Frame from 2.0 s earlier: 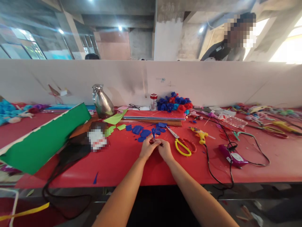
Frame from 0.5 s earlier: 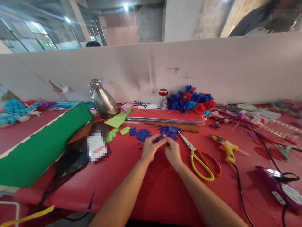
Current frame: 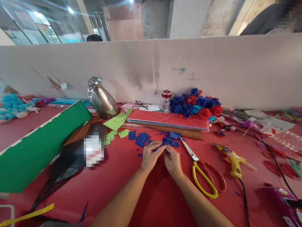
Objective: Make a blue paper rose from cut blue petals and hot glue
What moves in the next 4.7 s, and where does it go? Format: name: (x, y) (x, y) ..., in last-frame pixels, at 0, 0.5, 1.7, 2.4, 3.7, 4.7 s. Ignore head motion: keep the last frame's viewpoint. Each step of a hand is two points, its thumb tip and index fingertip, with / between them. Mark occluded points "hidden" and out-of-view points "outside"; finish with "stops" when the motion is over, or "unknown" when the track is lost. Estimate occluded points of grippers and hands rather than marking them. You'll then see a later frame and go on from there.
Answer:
blue paper rose bud on a stem: (164, 143) (160, 147) (163, 141) (166, 143) (164, 148) (167, 146)
right hand: (163, 151)/(159, 151) (165, 156)/(157, 150) (165, 145)/(165, 145) (169, 148)/(169, 146) (165, 148)/(165, 145) (166, 147)/(166, 144)

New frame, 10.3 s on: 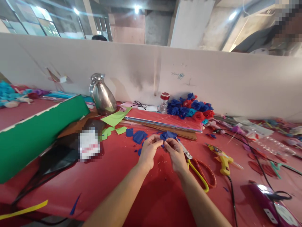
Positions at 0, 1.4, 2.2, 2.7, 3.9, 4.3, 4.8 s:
blue paper rose bud on a stem: (163, 137) (167, 138) (169, 140) (169, 145) (167, 147) (168, 144) (168, 144)
left hand: (164, 141)/(162, 141) (164, 143)/(164, 144) (165, 145)/(166, 148) (165, 148)/(167, 149) (163, 151)/(165, 154) (164, 149)/(164, 152) (165, 150)/(163, 152)
right hand: (164, 142)/(164, 142) (171, 139)/(170, 140) (174, 138)/(172, 142) (176, 138)/(173, 140) (171, 146)/(170, 149) (172, 142)/(169, 144) (171, 143)/(169, 145)

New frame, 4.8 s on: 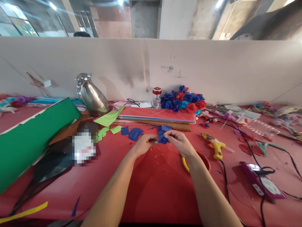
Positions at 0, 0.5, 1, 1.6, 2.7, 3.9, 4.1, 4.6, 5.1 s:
blue paper rose bud on a stem: (162, 137) (159, 131) (161, 130) (160, 131) (150, 123) (135, 130) (140, 132) (134, 129) (132, 128)
stack of blue paper petals: hidden hidden (140, 140) (140, 140) hidden (145, 140) (147, 139) (145, 137) (143, 136)
left hand: (160, 143)/(158, 146) (157, 136)/(156, 137) (162, 136)/(161, 140) (163, 136)/(161, 141) (147, 130)/(148, 131) (144, 135)/(146, 132) (146, 135)/(147, 131) (145, 137)/(146, 136) (142, 136)/(143, 132)
right hand: (165, 136)/(164, 138) (175, 134)/(175, 136) (160, 135)/(161, 135) (160, 136)/(160, 141) (168, 161)/(165, 162) (150, 138)/(148, 139) (149, 137)/(149, 138) (151, 135)/(152, 134) (146, 140)/(148, 136)

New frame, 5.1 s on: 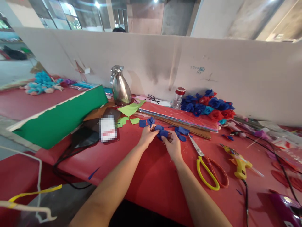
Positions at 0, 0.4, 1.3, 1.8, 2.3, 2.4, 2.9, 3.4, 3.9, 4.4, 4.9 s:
blue paper rose bud on a stem: (151, 121) (156, 120) (172, 126) (174, 127) (180, 135) (179, 135) (178, 139) stops
yellow hot glue gun: (240, 162) (240, 162) (240, 162) (240, 162) (244, 160) (243, 158) (234, 187) (205, 179) (200, 175) stops
single blue paper petal: (165, 134) (169, 134) (180, 154) stops
left hand: (159, 131)/(160, 128) (156, 130)/(155, 125) (177, 136)/(176, 137) (178, 139)/(176, 138) (181, 147)/(179, 146) (180, 148)/(178, 147) (176, 149)/(175, 148) (175, 149)/(174, 149) (175, 150)/(174, 149) stops
right hand: (162, 136)/(165, 133) (166, 134)/(167, 136) (188, 143)/(187, 145) (251, 170)/(253, 168) (236, 166)/(237, 167) (232, 167)/(235, 167) (218, 188)/(217, 185) (191, 176)/(196, 192) (187, 173)/(190, 185) (188, 173)/(188, 183) (189, 172)/(192, 185)

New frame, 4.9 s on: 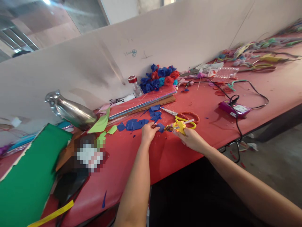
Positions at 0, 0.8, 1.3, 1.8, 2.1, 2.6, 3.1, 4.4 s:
blue paper rose bud on a stem: (155, 118) (155, 118) (156, 118) (154, 116) (152, 114) (149, 112) (148, 111) (152, 111)
yellow hot glue gun: (179, 127) (173, 135) (179, 130) (195, 95) (195, 98) stops
single blue paper petal: (161, 127) (161, 127) (161, 127) (161, 127) (161, 127) (158, 116) (155, 108) (152, 107)
left hand: (159, 128)/(158, 127) (159, 128)/(158, 127) (159, 128)/(158, 127) (158, 126)/(157, 124) (156, 122)/(155, 121) (151, 117)/(151, 119) (152, 115)/(155, 119) (154, 115)/(154, 121)
right hand: (174, 132)/(180, 139) (180, 137)/(180, 137) (180, 133)/(183, 133) (188, 97)/(192, 104) (180, 104)/(178, 105) (157, 113)/(156, 115) (158, 104)/(157, 105) (154, 106)/(155, 110)

